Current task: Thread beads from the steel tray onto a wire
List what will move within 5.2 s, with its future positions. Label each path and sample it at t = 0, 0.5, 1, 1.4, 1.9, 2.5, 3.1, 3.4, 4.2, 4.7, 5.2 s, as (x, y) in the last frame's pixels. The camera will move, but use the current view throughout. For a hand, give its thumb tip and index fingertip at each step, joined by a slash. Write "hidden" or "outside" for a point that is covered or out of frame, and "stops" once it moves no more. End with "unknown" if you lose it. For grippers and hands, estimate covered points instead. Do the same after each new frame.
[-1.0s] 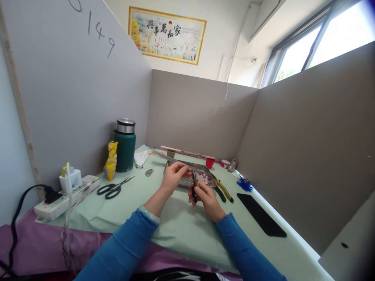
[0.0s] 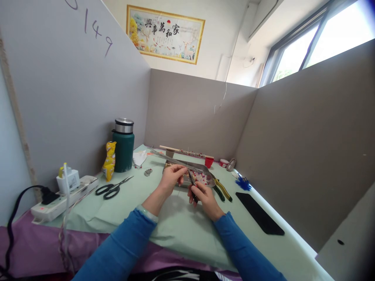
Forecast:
black-handled needle-nose pliers: (193, 186) (194, 186) (195, 186) (195, 186) (194, 183) (200, 178) (203, 179) (206, 176) (203, 177) (196, 180) (201, 179)
thin metal beading wire: (189, 169) (187, 166) (187, 169) (187, 168) (190, 173) (194, 178) (197, 183) (197, 181) (197, 180) (195, 179) (193, 175)
left hand: (187, 168)/(187, 170) (187, 168)/(185, 170) (188, 169)/(187, 170) (188, 170)/(187, 170) (190, 175)/(187, 173) (195, 177)/(190, 174) (196, 183)/(197, 183) (194, 179)/(194, 178) (197, 185)/(200, 180) (197, 178)/(194, 181) (190, 172)/(185, 179)
right hand: (192, 186)/(190, 190) (190, 188)/(190, 190) (191, 188)/(192, 190) (192, 187)/(192, 190) (191, 189)/(187, 183) (196, 183)/(194, 179) (197, 183)/(197, 181) (200, 181)/(201, 179) (199, 180)/(198, 181) (195, 184)/(192, 183) (201, 179)/(198, 179)

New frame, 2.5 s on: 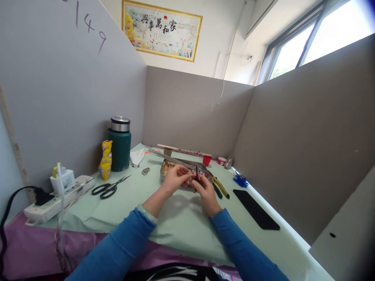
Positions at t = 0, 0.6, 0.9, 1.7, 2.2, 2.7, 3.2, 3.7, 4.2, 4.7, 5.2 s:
black-handled needle-nose pliers: (198, 176) (200, 177) (204, 174) (200, 175) (193, 178) (199, 177) (195, 184) (195, 184) stops
thin metal beading wire: (192, 176) (195, 181) (195, 179) (195, 178) (192, 177) (191, 173) (185, 172) stops
left hand: (192, 175)/(187, 172) (194, 181)/(195, 181) (192, 177)/(192, 176) (195, 183)/(198, 178) (194, 176)/(191, 179) (188, 170)/(183, 177) (184, 169)/(185, 175) stops
right hand: (193, 181)/(192, 177) (195, 181)/(195, 179) (197, 179)/(198, 177) (196, 178)/(195, 179) (193, 182)/(190, 181) (199, 177)/(196, 177) (192, 186)/(192, 180) (193, 187)/(192, 181) (191, 187)/(190, 184) stops

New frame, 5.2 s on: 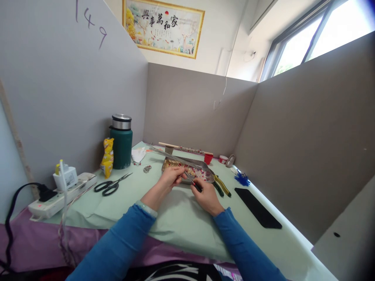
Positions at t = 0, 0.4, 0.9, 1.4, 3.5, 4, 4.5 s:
black-handled needle-nose pliers: (196, 185) (196, 185) (197, 183) (188, 194) (191, 195) stops
thin metal beading wire: (186, 172) (186, 171) (183, 169) (183, 167) (188, 182) stops
left hand: (186, 169)/(188, 172) (185, 169)/(188, 172) (183, 165)/(183, 169) (184, 163)/(183, 168) outside unknown
right hand: (193, 186)/(192, 185) (194, 186)/(192, 186) (191, 184)/(192, 182) (184, 191)/(189, 190) (211, 152)/(213, 153) (239, 128)/(234, 131) unknown

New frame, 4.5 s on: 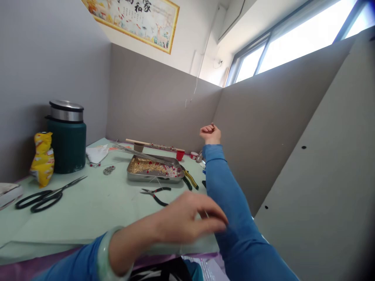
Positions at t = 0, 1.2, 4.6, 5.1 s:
left hand: (226, 227)/(231, 231) (145, 143)/(144, 143) (152, 153)/(152, 152) (142, 137)/(141, 137)

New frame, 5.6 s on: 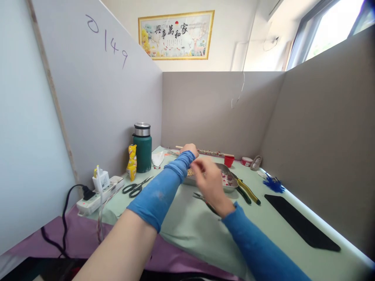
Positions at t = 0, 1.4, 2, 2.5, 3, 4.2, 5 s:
left hand: (197, 154)/(195, 154) (180, 143)/(179, 143) (178, 144)/(177, 143) (178, 149)/(177, 147) (176, 147)/(175, 145) (176, 142)/(173, 142) (180, 140)/(180, 141)

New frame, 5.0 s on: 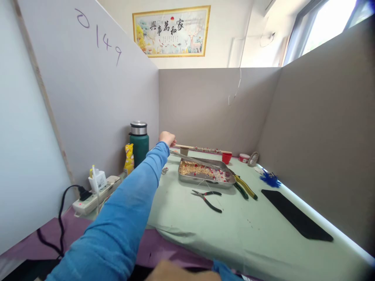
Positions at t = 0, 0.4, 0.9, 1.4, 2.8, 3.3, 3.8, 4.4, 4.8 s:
thin metal beading wire: (205, 184) (209, 185) (216, 171) (185, 151) (216, 171) (211, 172) (214, 165) (211, 171) (214, 172)
left hand: (178, 138)/(178, 140) (207, 174)/(203, 176) (211, 170)/(215, 170) (187, 147)/(189, 142) (216, 179)/(215, 184) (211, 170)/(208, 174) (211, 168)/(210, 174) (210, 170)/(207, 172) (212, 176)/(211, 180)
right hand: outside (216, 188)/(221, 192) (220, 172)/(223, 180) (202, 198)/(205, 194) (216, 174)/(216, 176) (210, 178)/(211, 174) (219, 172)/(214, 172) (212, 174)/(210, 182) (218, 175)/(215, 177)

